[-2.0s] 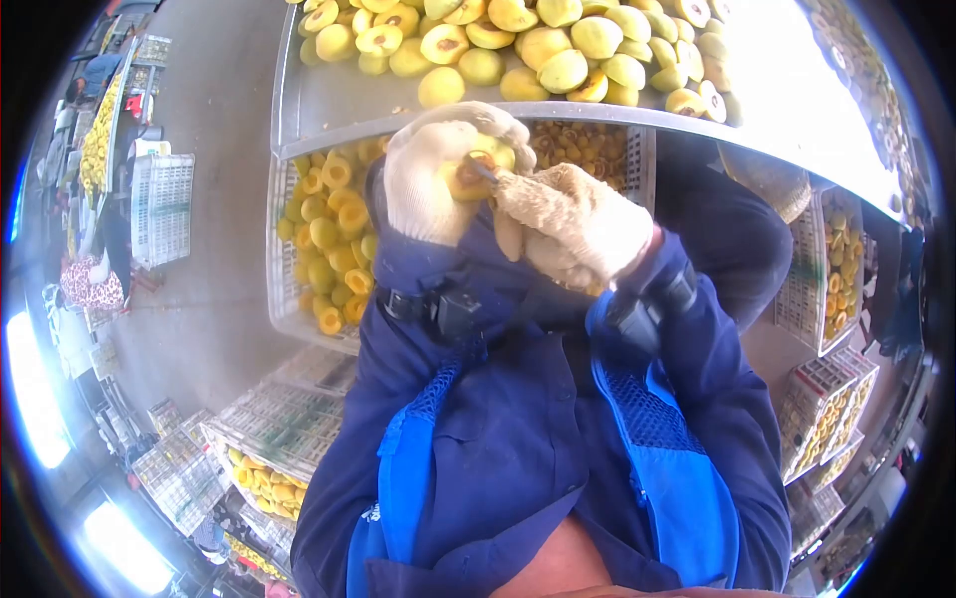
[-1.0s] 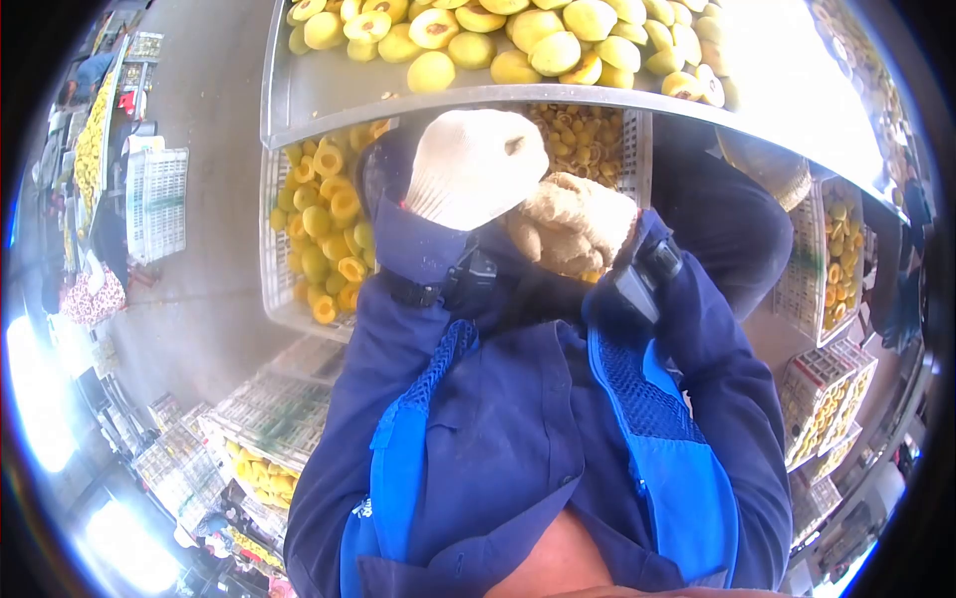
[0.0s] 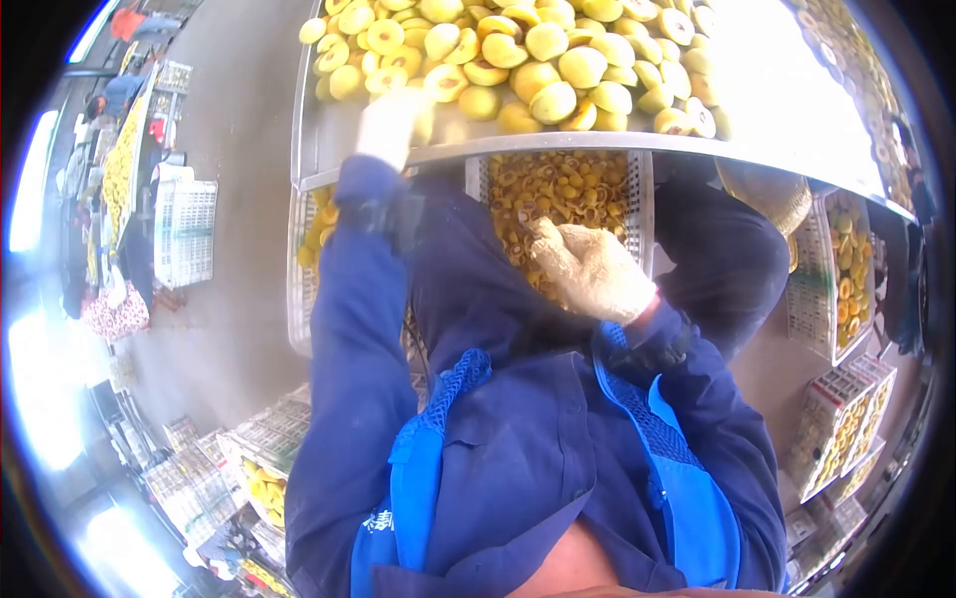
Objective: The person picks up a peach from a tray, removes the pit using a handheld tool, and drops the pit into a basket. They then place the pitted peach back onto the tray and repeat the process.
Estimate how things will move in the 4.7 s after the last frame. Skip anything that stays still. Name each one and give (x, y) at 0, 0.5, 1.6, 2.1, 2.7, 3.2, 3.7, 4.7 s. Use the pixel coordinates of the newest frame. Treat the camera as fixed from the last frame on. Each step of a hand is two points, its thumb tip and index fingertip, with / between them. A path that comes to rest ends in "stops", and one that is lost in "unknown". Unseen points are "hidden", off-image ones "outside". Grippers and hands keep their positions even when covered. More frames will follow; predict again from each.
pitting tool with metal loop: (529, 223) (486, 176) (510, 209) (517, 185) (526, 153) (507, 177) (491, 205) (553, 216)
yellow peach half: (418, 120) (462, 173) (501, 190) hidden hidden hidden hidden hidden
yellow peach half: (385, 79) (385, 79) (385, 79) (385, 79) (463, 142) (490, 170) (484, 195) hidden
left hand: (427, 103)/(431, 97) (428, 151)/(461, 126) (462, 138)/(520, 167) (361, 176)/(359, 175) (460, 161)/(462, 124) (483, 160)/(470, 117) (438, 171)/(442, 129) (421, 115)/(401, 77)
right hand: (538, 236)/(541, 260) (482, 207)/(484, 231) (513, 223)/(526, 241) (584, 242)/(614, 259) (530, 172)/(521, 207) (509, 204)/(517, 212) (493, 226)/(495, 253) (553, 219)/(573, 242)

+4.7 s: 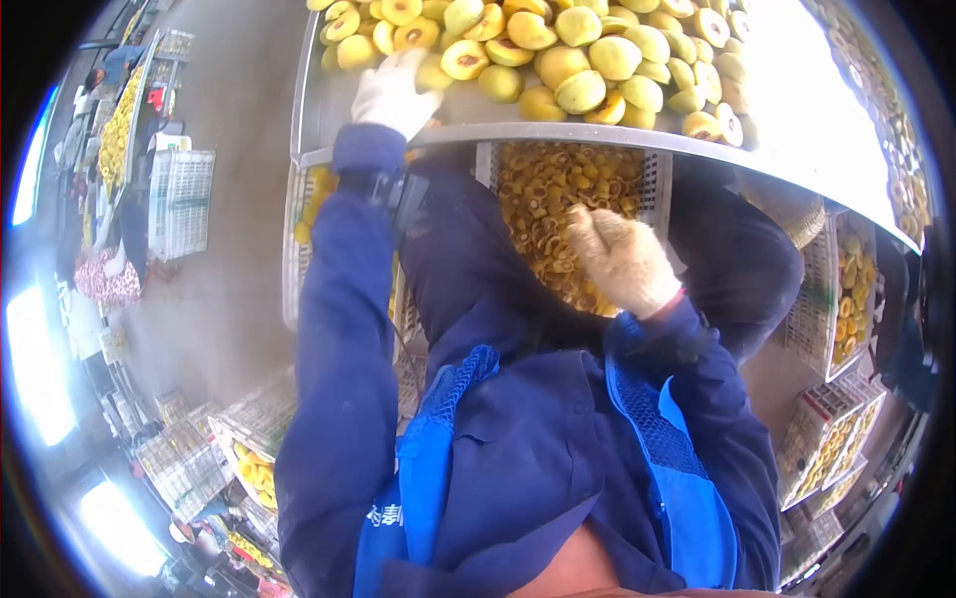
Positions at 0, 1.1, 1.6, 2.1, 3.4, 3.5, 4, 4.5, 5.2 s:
pitting tool with metal loop: (574, 214) (494, 171) (538, 211) (547, 206) (546, 211) (503, 267) (542, 193) (564, 198) (591, 205)
yellow peach half: (432, 72) (479, 168) (514, 188) (526, 182) (537, 188) (551, 192) (533, 177) (535, 184) hidden
left hand: (435, 92)/(415, 50) (468, 149)/(474, 132) (527, 174)/(553, 182) (544, 184)/(556, 175) (544, 167)/(573, 181) (528, 143)/(582, 169) (501, 147)/(545, 138) (517, 164)/(539, 147) (350, 118)/(339, 107)
right hand: (575, 219)/(591, 243) (498, 205)/(495, 201) (555, 210)/(554, 274) (565, 211)/(557, 261) (572, 210)/(537, 236) (550, 237)/(518, 278) (532, 235)/(541, 212) (527, 229)/(530, 208) (590, 223)/(599, 218)

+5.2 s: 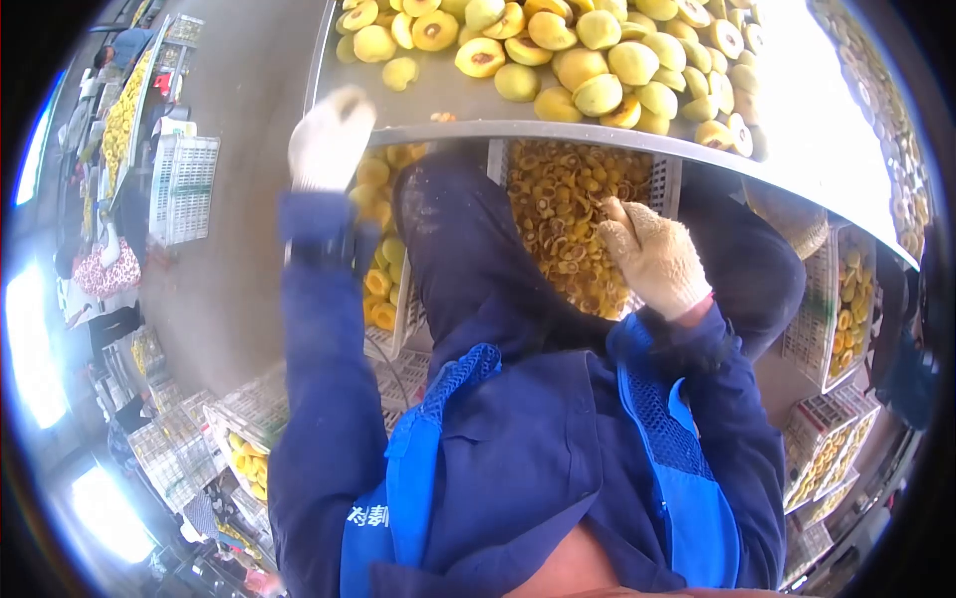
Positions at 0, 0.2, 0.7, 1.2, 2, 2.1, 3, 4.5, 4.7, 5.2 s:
pitting tool with metal loop: (605, 206) (586, 197) (507, 153) (518, 185) (587, 248) (596, 242) (517, 163) (509, 187) stops
yellow peach half: (400, 72) (408, 62) (490, 142) (511, 166) (519, 147) (507, 149) hidden hidden hidden hidden
yellow peach half: (373, 43) (373, 43) (373, 43) (373, 43) (373, 43) (373, 43) (402, 95) (495, 179) (498, 177) (507, 176)
left hand: (366, 108)/(355, 96) (423, 70)/(397, 53) (444, 110)/(500, 101) (478, 132)/(534, 132) (482, 106)/(539, 107) (461, 117)/(521, 114) (365, 72)/(425, 68) (481, 162)/(508, 146) (500, 158)/(511, 161) (492, 145)/(521, 146)
right hand: (604, 225)/(612, 220) (585, 220)/(591, 212) (512, 206)/(500, 184) (538, 207)/(529, 268) (611, 275)/(598, 305) (595, 246)/(618, 260) (523, 197)/(525, 205) (506, 233)/(497, 205) (506, 238)/(498, 229) (520, 197)/(526, 263)

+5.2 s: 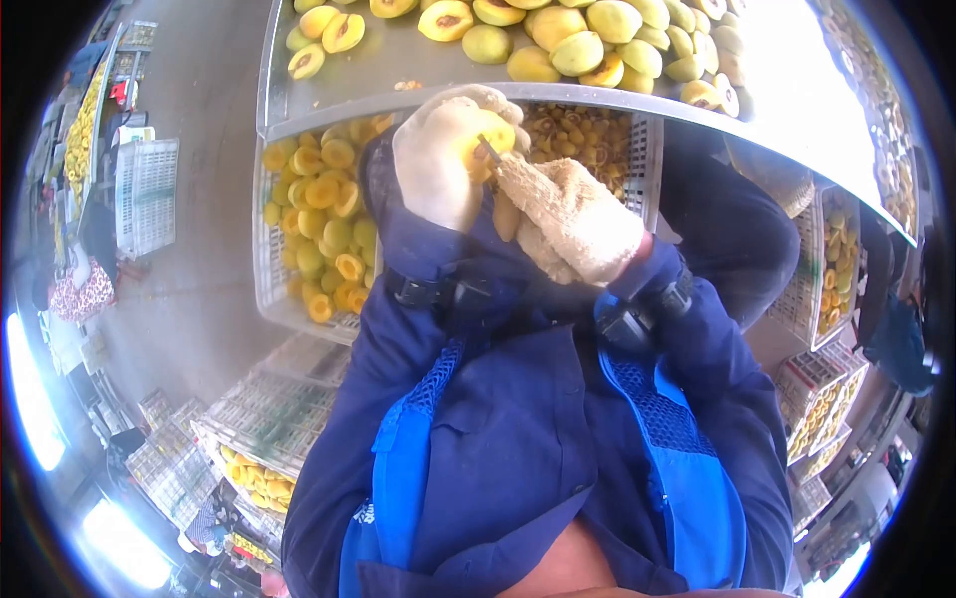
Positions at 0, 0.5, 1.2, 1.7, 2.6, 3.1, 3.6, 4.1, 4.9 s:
pitting tool with metal loop: (491, 152) (483, 164) (506, 191) (504, 190) (552, 184) (433, 148) (454, 171) (524, 178) (584, 181)
yellow peach half: (485, 142) (482, 142) (513, 179) (509, 166) hidden hidden hidden hidden hidden
yellow peach half: (306, 61) (306, 61) (306, 61) (306, 61) (299, 44) (404, 133) (447, 150) (520, 144) hidden
left hand: (467, 108)/(499, 108) (467, 120)/(483, 109) (519, 148)/(537, 169) (475, 131)/(517, 138) (317, 44)/(305, 45) (344, 88)/(418, 77) (377, 89)/(475, 108) (505, 109)/(543, 130) (325, 101)/(314, 96)
right hand: (505, 164)/(513, 237) (491, 165)/(505, 240) (519, 198)/(528, 261) (520, 192)/(513, 252) (555, 196)/(580, 212) (445, 182)/(456, 192) (461, 194)/(485, 260) (545, 157)/(532, 214) (584, 193)/(603, 208)

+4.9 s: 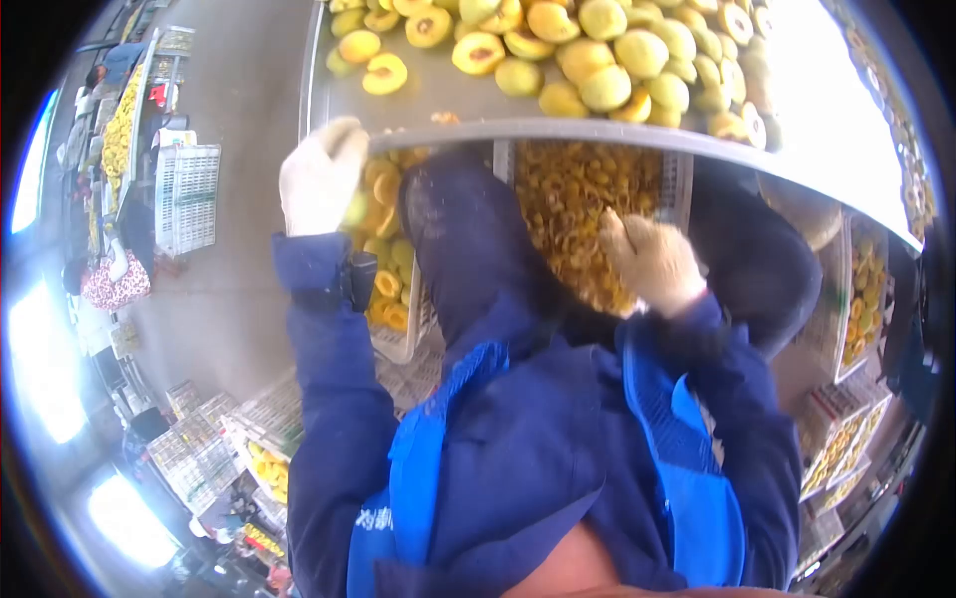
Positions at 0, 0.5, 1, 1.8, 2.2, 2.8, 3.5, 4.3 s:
pitting tool with metal loop: (609, 217) (540, 169) (513, 168) (514, 203) (608, 231) (603, 172) (511, 185) (610, 201)
yellow peach half: (384, 73) (425, 91) (492, 165) (531, 184) (428, 197) hidden hidden hidden
yellow peach half: (478, 54) (478, 54) (478, 54) (478, 54) (478, 54) (470, 69) (515, 171) hidden
left hand: (363, 135)/(353, 127) (404, 68)/(440, 54) (433, 139)/(490, 102) (489, 114)/(538, 153) (413, 164)/(424, 154) (468, 52)/(486, 49) (475, 140)/(524, 133) (367, 52)/(349, 33)
right hand: (609, 228)/(628, 243) (547, 207)/(541, 224) (514, 205)/(512, 225) (535, 222)/(554, 285) (605, 239)/(622, 264) (606, 199)/(596, 240) (522, 216)/(525, 252) (607, 212)/(607, 232)

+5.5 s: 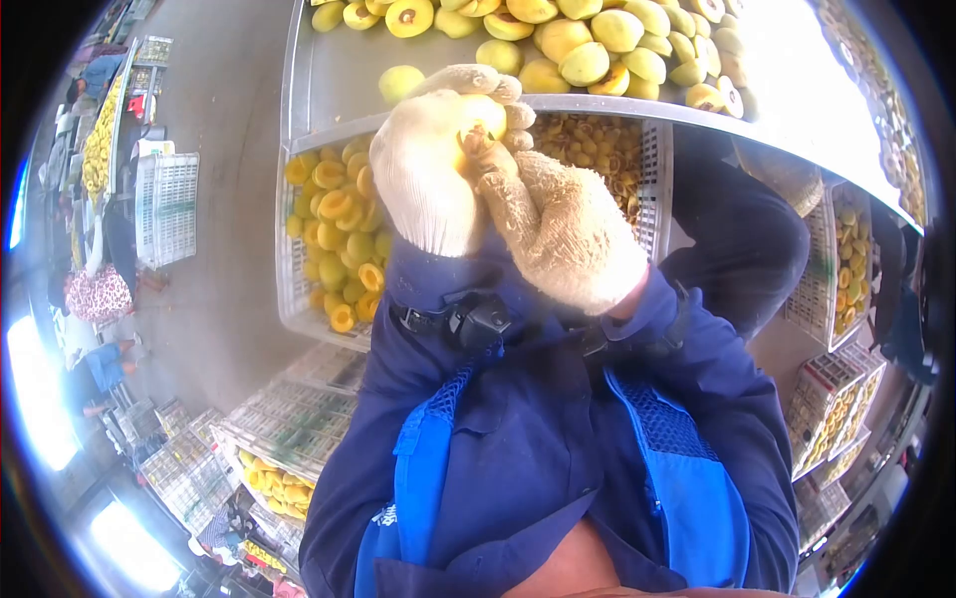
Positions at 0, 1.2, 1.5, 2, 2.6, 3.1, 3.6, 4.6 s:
pitting tool with metal loop: (476, 141) (611, 158) (552, 173) (504, 107) (529, 140) (520, 144) (531, 166) (638, 161)
yellow peach half: (478, 123) (369, 208) hidden hidden hidden hidden hidden hidden
yellow-green peach half: (400, 84) (400, 84) (404, 67) (493, 120) (534, 123) (518, 135) (537, 138) (487, 155)
left hand: (429, 97)/(479, 78) (385, 118)/(370, 105) (403, 50)/(408, 43) (521, 89)/(516, 102) (534, 99)/(556, 114) (538, 127)/(542, 132) (521, 128)/(541, 126) (439, 126)/(492, 116)
right hand: (471, 191)/(479, 167) (611, 177)/(612, 198) (565, 197)/(571, 206) (516, 149)/(505, 151) (545, 148)/(544, 221) (546, 150)/(543, 228) (550, 157)/(541, 229) (622, 171)/(595, 222)

